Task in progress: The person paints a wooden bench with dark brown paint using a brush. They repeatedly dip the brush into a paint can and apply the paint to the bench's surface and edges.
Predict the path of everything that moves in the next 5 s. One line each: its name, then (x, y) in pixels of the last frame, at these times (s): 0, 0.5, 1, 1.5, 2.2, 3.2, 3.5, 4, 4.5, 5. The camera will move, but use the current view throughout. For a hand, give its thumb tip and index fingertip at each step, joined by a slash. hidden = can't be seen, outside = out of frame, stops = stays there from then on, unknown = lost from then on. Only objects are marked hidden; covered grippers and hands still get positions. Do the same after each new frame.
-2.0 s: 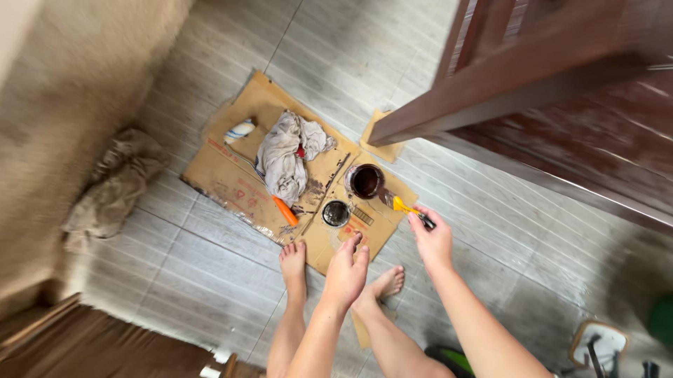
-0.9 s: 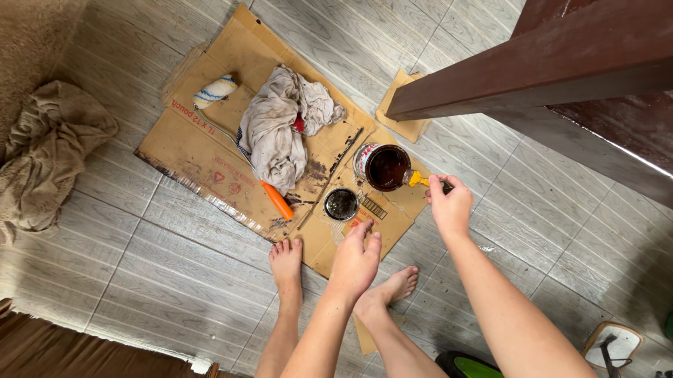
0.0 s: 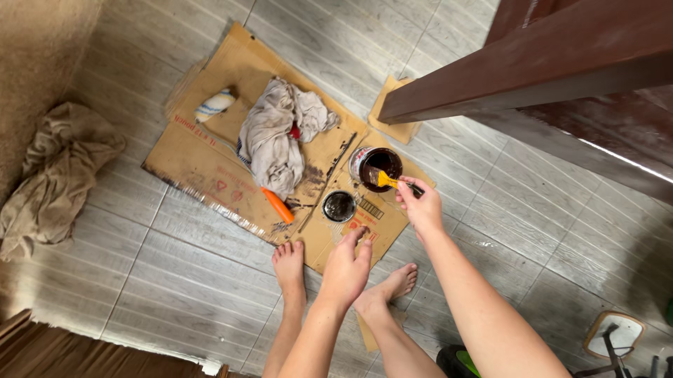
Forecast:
yellow-handled paintbrush: (389, 182) (418, 189) (450, 217) outside outside outside outside outside outside outside
left hand: (367, 240)/(364, 227) (383, 241)/(376, 226) (378, 228)/(369, 215) outside outside outside outside outside outside outside
right hand: (400, 183)/(401, 179) (436, 191)/(431, 194) (493, 235)/(468, 228) outside outside outside outside outside outside outside

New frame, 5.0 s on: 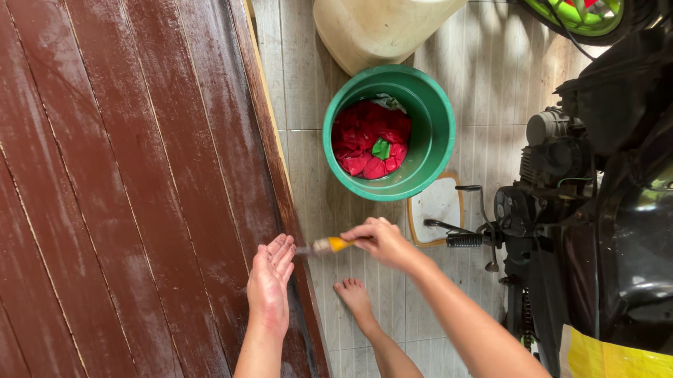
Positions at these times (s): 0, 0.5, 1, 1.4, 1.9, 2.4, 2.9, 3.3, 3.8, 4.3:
yellow-handled paintbrush: (336, 244) (324, 184) (331, 225) (331, 202) (313, 172) (342, 234) (316, 159) (320, 215) (315, 183) (310, 202)
left hand: (260, 248)/(283, 236) (254, 247)/(278, 234) (257, 246)/(281, 234) (256, 249)/(281, 235) (259, 253)/(284, 238) (257, 253)/(281, 239) (255, 251)/(278, 238) (253, 252)/(278, 238) (247, 254)/(272, 240) (247, 252)/(273, 238)
right hand: (359, 245)/(346, 236) (344, 179)/(331, 174) (349, 233)/(340, 220) (346, 196)/(335, 196) (329, 178)/(322, 166) (355, 225)/(346, 224) (329, 167)/(323, 156) (332, 221)/(325, 212) (334, 175)/(320, 175) (322, 213)/(316, 203)

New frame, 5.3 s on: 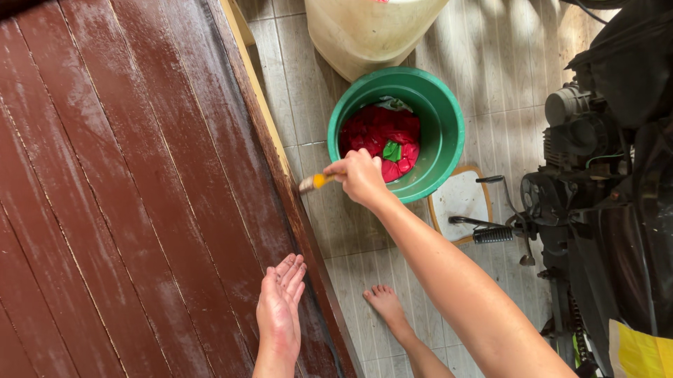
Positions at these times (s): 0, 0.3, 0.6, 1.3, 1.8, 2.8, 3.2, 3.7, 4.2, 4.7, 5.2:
yellow-handled paintbrush: (320, 180) (318, 190) (332, 236) (311, 156) (314, 203) (308, 175) (312, 137) (344, 231) (332, 228) (342, 285) (342, 305)
left hand: (268, 268)/(292, 256) (267, 266)/(291, 253) (266, 269)/(290, 255) (263, 268)/(287, 254) (260, 266)/(284, 252) (260, 269)/(285, 256) (264, 270)/(288, 256) (265, 271)/(289, 257) (256, 280)/(282, 264) (256, 297)/(281, 279) outside/(297, 371)
right hand: (339, 176)/(328, 171) (332, 198)/(327, 186) (345, 242)/(338, 231) (336, 153)/(320, 149) (330, 212)/(324, 201) (326, 163)/(315, 164) (330, 146)/(323, 137) (364, 233)/(356, 226) (348, 229)/(342, 221) (357, 294)/(349, 284) (358, 312)/(352, 304)

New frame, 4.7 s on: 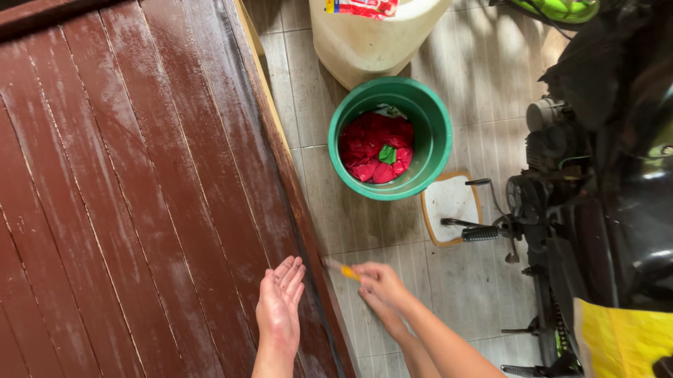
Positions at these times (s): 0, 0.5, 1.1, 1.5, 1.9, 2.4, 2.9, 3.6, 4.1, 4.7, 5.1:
yellow-handled paintbrush: (348, 272) (348, 292) outside outside outside outside outside outside outside outside outside
left hand: (267, 271)/(290, 258) (280, 370)/(304, 343) outside outside outside outside outside outside outside outside outside
right hand: (363, 281)/(355, 271) (364, 299)/(358, 291) outside outside outside outside outside outside outside outside outside

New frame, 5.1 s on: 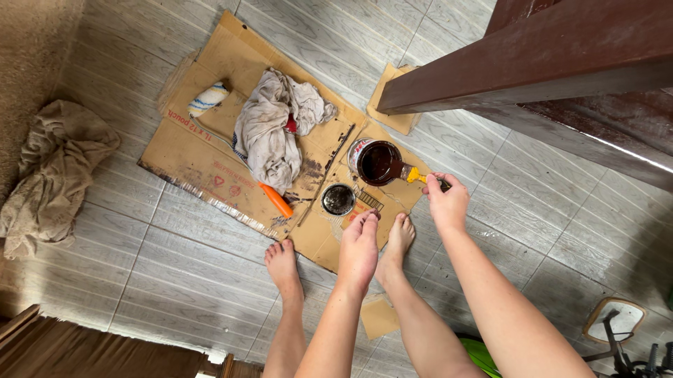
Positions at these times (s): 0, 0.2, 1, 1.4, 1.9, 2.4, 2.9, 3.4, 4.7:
yellow-handled paintbrush: (416, 175) (418, 175) (415, 174) (425, 183) (524, 250) outside outside outside outside
left hand: (371, 217)/(377, 212) (373, 217)/(379, 212) (370, 217)/(379, 215) (374, 221)/(381, 219) (441, 192)/(461, 192) outside outside outside outside
right hand: (429, 177)/(431, 176) (432, 175)/(433, 174) (429, 181)/(429, 180) (441, 190)/(439, 191) (580, 286)/(541, 270) outside outside outside outside

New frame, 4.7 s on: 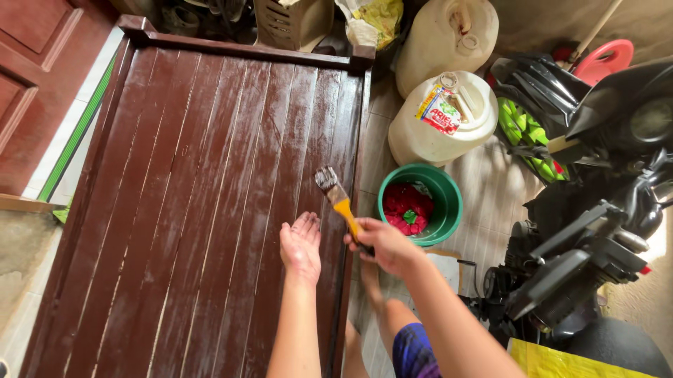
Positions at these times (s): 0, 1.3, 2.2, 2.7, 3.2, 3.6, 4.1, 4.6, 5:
yellow-handled paintbrush: (344, 209) (369, 143) (365, 117) (372, 171) (357, 135) (358, 148) (362, 157) (362, 135) (364, 177)
left hand: (285, 222)/(308, 209) (322, 123)/(334, 133) (322, 128)/(333, 138) stops
right hand: (359, 235)/(350, 226) (374, 146)/(373, 143) (372, 120)/(371, 117) (378, 169)/(376, 169) (364, 133)/(360, 132) (361, 149)/(359, 147) (365, 153)/(368, 155) (368, 137)/(369, 136) (371, 178)/(369, 177)

